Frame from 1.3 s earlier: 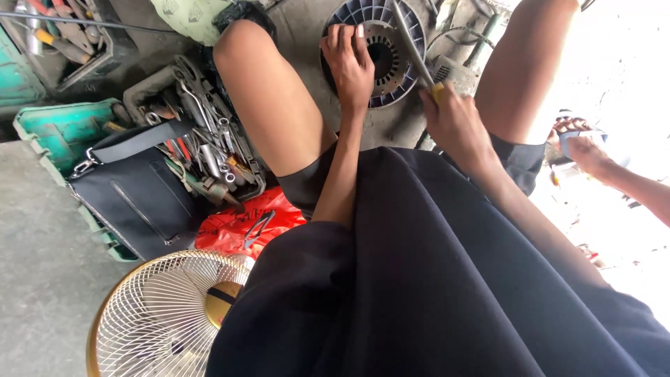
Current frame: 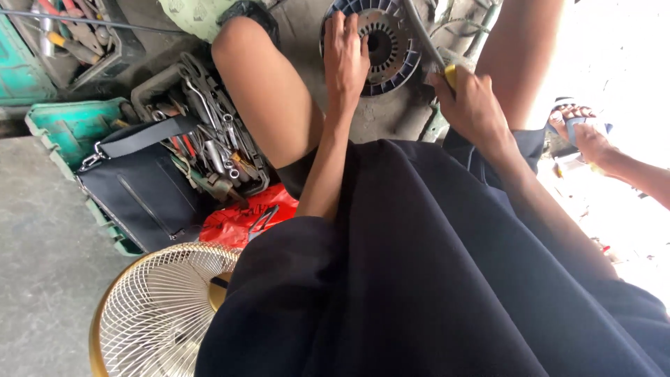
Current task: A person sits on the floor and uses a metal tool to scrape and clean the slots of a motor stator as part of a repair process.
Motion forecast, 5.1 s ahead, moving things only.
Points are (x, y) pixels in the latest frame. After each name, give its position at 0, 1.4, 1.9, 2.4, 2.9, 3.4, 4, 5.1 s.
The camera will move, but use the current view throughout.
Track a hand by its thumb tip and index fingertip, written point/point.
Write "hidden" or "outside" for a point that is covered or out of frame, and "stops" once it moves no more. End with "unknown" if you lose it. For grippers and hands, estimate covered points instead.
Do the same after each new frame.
yellow-handled knife: (429, 47) (396, 36) (406, 59) (396, 36) (381, 28) (389, 23) outside (437, 53)
slotted metal motor stator: (377, 48) (365, 39) (371, 70) (369, 52) (363, 56) (367, 52) stops
left hand: (362, 34)/(354, 13) (368, 27)/(359, 4) (367, 60)/(358, 42) (365, 34)/(354, 16) (363, 38)/(352, 21) (364, 39)/(350, 24) (351, 44)/(339, 26) (352, 43)/(339, 22)
right hand: (436, 76)/(450, 85) (404, 75)/(421, 81) (407, 101)/(424, 106) (404, 75)/(420, 85) (393, 71)/(405, 79) (397, 70)/(408, 77) (386, 47)/(404, 56) (439, 92)/(450, 115)

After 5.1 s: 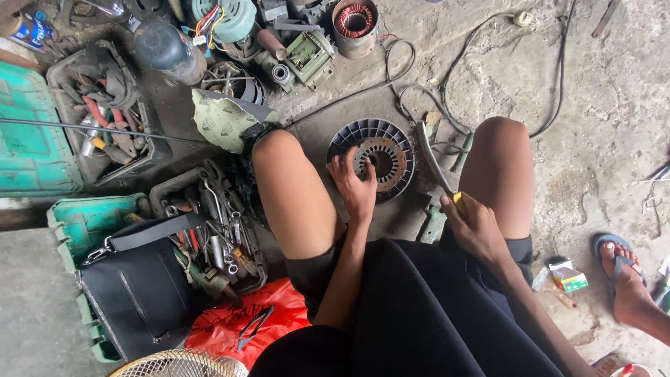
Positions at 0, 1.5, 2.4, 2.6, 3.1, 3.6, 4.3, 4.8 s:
yellow-handled knife: (438, 172) (443, 131) (390, 214) stops
small piece of sandpaper: (431, 124) (431, 124) (433, 125) (432, 122) (440, 90) (563, 184) (449, 143) (416, 168)
left hand: (369, 160)/(359, 146) (378, 157)/(358, 140) (375, 145)/(365, 132) (376, 142)/(365, 130) (378, 144)/(368, 135) (379, 148)/(370, 140) (373, 156)/(358, 144) (375, 158)/(371, 142)
right hand: (442, 202)/(453, 221) (440, 162)/(450, 171) (423, 139)/(426, 138) (427, 135)/(431, 134) (432, 116)/(453, 64) (542, 174)/(538, 159) (445, 133)/(442, 144) (417, 163)/(421, 159)

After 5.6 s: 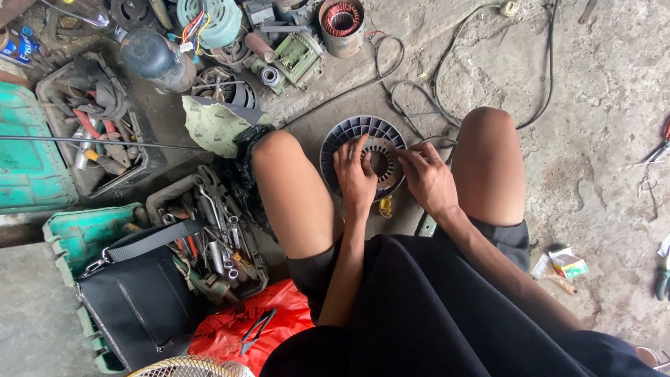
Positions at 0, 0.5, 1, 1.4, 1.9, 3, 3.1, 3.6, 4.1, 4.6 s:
small piece of sandpaper: (398, 155) (395, 156) (411, 153) (421, 176) (420, 183) (404, 155) (404, 156) (396, 151) (400, 155) (402, 159)
left hand: (370, 152)/(369, 134) (370, 152)/(369, 134) (370, 153)/(369, 133) (368, 154)/(364, 133) (406, 176)/(403, 168) (365, 141)/(358, 133) (363, 139)/(359, 134) (363, 139)/(362, 142) stops
right hand: (400, 162)/(400, 154) (393, 165)/(395, 157) (400, 154)/(403, 152) (434, 148)/(414, 165) (427, 168)/(418, 179) (395, 159)/(407, 153) (394, 159)/(409, 152) (387, 154)/(401, 152) (388, 158)/(405, 158) (388, 160)/(404, 160)

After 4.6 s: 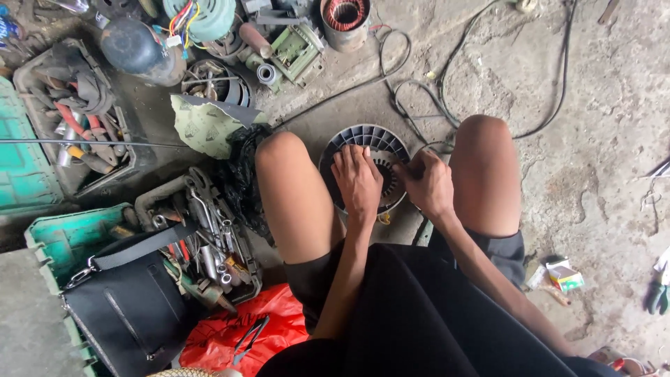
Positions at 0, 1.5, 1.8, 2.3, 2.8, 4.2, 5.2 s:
small piece of sandpaper: (409, 167) (403, 157) (401, 146) (392, 138) (403, 156) (402, 155) (405, 160)
right hand: (395, 166)/(412, 167) (391, 156)/(404, 154) (390, 154)/(402, 152) (384, 148)/(397, 146) (391, 157)/(406, 157) (391, 159)/(406, 159) (390, 164)/(407, 165)

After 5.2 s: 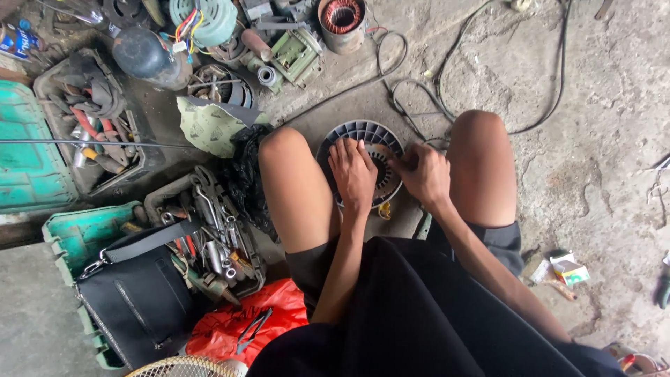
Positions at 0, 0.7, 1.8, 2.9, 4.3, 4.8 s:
small piece of sandpaper: (404, 159) (404, 153) (399, 145) (400, 147) (402, 145) (405, 162)
right hand: (389, 162)/(406, 164) (391, 158)/(407, 158) (387, 151)/(403, 152) (388, 150)/(402, 148) (390, 151)/(406, 151) (394, 160)/(408, 160)

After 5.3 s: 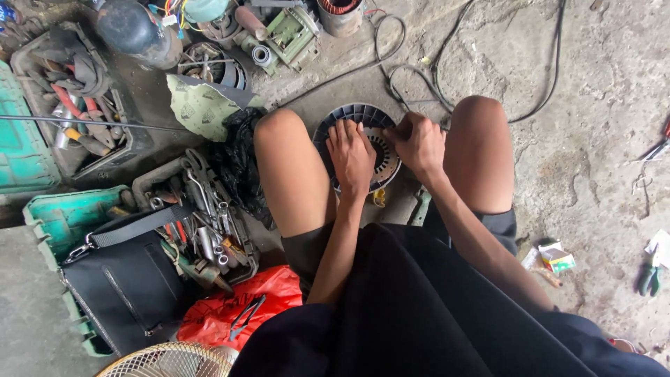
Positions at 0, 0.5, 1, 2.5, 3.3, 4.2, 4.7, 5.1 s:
small piece of sandpaper: (398, 130) (406, 145) (400, 135) (433, 145) (428, 146) stops
left hand: (358, 126)/(356, 129) (360, 125)/(356, 128) (359, 129)/(356, 134) (403, 144)/(365, 128) (395, 134)/(364, 128) (396, 136)/(367, 128) (391, 131)/(365, 128) (380, 126)/(367, 129)
right hand: (387, 137)/(400, 138) (391, 146)/(408, 148) (389, 144)/(402, 146) (414, 142)/(426, 149) (407, 147)/(421, 151) stops

